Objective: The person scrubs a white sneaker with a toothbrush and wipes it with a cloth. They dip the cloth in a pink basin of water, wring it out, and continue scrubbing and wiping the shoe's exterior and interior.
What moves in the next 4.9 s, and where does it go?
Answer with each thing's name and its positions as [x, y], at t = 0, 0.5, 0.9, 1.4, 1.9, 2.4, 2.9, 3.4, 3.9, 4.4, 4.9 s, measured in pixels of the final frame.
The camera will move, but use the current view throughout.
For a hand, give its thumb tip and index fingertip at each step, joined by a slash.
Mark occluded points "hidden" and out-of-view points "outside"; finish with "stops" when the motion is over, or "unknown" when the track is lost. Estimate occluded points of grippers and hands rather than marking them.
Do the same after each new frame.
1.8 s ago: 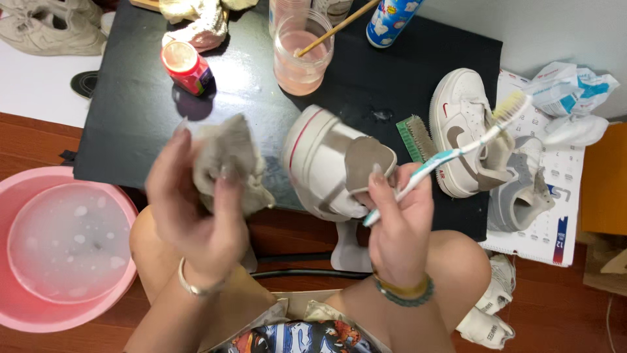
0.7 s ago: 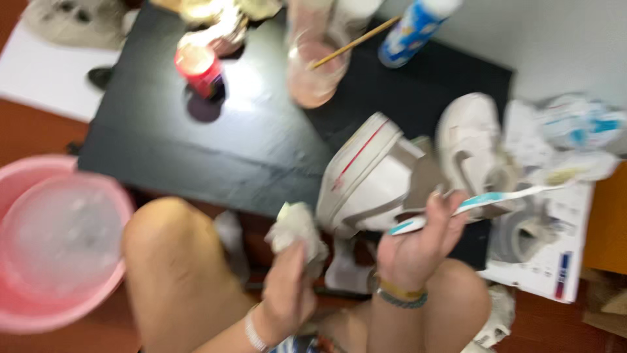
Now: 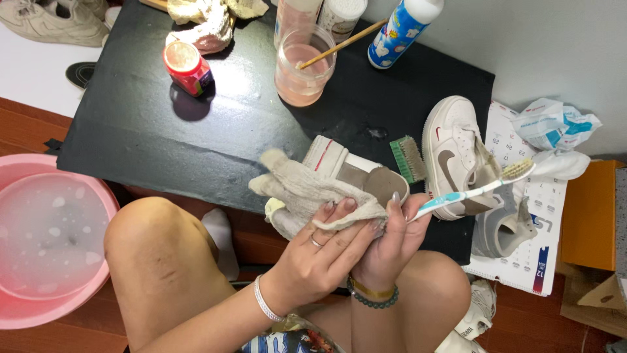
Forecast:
white sneaker with brown swoosh: [351, 181] [350, 195] [345, 209] [346, 194] [318, 171] [339, 159] [345, 154] [336, 162] stops
off-white cleaning cloth: [313, 196] [258, 214] [285, 184] [284, 158] [238, 166] [246, 165] [258, 168] [268, 171] [261, 150] stops
white and teal toothbrush: [460, 195] [455, 199] [449, 179] [424, 113] [377, 98] [368, 199] [379, 200] [391, 184] [337, 70] [308, 62] [314, 59]
left hand: [356, 243]/[368, 222] [245, 264]/[248, 227] [252, 186]/[279, 164] [296, 200]/[306, 136] [312, 195]/[295, 146] [306, 184]/[278, 129] [266, 175]/[243, 144] [254, 178]/[251, 176] [263, 164]/[245, 160] [255, 164]/[249, 162] [253, 150]/[245, 146]
right hand: [396, 202]/[402, 215] [400, 206]/[411, 216] [394, 206]/[408, 209] [377, 172]/[396, 171] [326, 149]/[330, 147] [313, 199]/[335, 197] [320, 200]/[346, 196] [357, 203]/[354, 206] [350, 86]/[355, 73] [322, 65]/[321, 58] [331, 54]/[328, 51]

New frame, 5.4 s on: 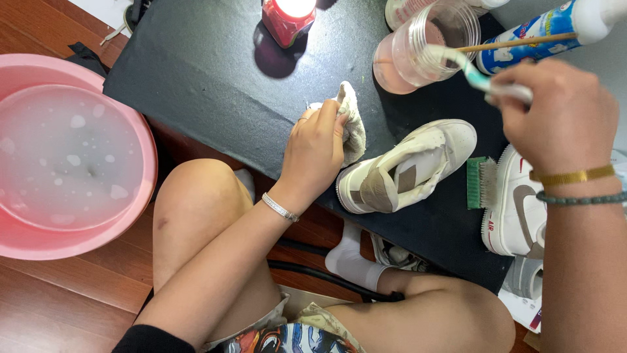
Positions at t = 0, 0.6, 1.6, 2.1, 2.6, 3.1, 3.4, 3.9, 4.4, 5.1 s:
white sneaker with brown swoosh: [406, 167] [406, 167] [406, 167] [412, 148] [400, 160] [412, 140] [410, 153] [431, 169] [430, 172] [433, 175]
off-white cleaning cloth: [345, 123] [344, 123] [341, 130] [331, 129] stops
white and teal toothbrush: [475, 76] [489, 83] [479, 98] [515, 104] [543, 120] [508, 213] [444, 237] [438, 246] [429, 254] [423, 255]
left hand: [345, 119]/[338, 117] [350, 133]/[341, 130] [349, 126]/[340, 123] [433, 219]/[412, 202] [435, 200]/[390, 192] [399, 147]/[408, 181] [398, 161]/[402, 183] [433, 167]/[432, 179] [439, 164]/[442, 178] [444, 164]/[446, 183]
right hand: [499, 93]/[503, 81] [503, 117]/[506, 108] [492, 127]/[495, 121] [520, 123]/[508, 109] [551, 148]/[522, 131] [502, 253]/[490, 233] [433, 268]/[435, 254] [427, 272]/[444, 251] [420, 275]/[438, 252] [411, 276]/[429, 256]

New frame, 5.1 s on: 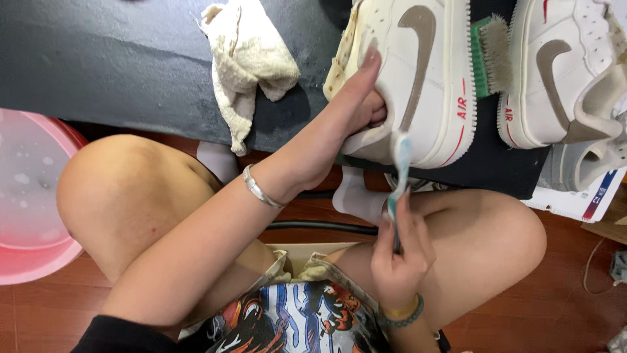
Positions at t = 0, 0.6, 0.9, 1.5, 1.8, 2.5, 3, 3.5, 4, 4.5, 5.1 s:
white sneaker with brown swoosh: [411, 76] [407, 78] [411, 80] [391, 83] [387, 77] [370, 70] [363, 71] [364, 67] [352, 70] [358, 67] [360, 64]
white and teal toothbrush: [398, 192] [398, 190] [400, 184] [369, 192] [374, 182] [413, 141] [431, 94] [443, 66] [439, 70] [459, 27] [458, 9]
left hand: [368, 65]/[410, 87] [370, 62]/[400, 81] [369, 62]/[407, 86] [363, 93]/[375, 119] [344, 83]/[362, 120] [311, 55]/[328, 97] [296, 30]/[321, 78] [300, 27]/[312, 94] [288, 25]/[317, 77] [294, 27]/[308, 79] [298, 26]/[320, 75]
right hand: [389, 220]/[404, 193] [393, 219]/[407, 191] [397, 214]/[411, 184] [383, 213]/[388, 182] [387, 212]/[390, 177] [423, 172]/[418, 138] [438, 132]/[432, 100] [453, 111]/[443, 81] [447, 115]/[439, 84] [473, 63]/[467, 26] [466, 44]/[468, 1]

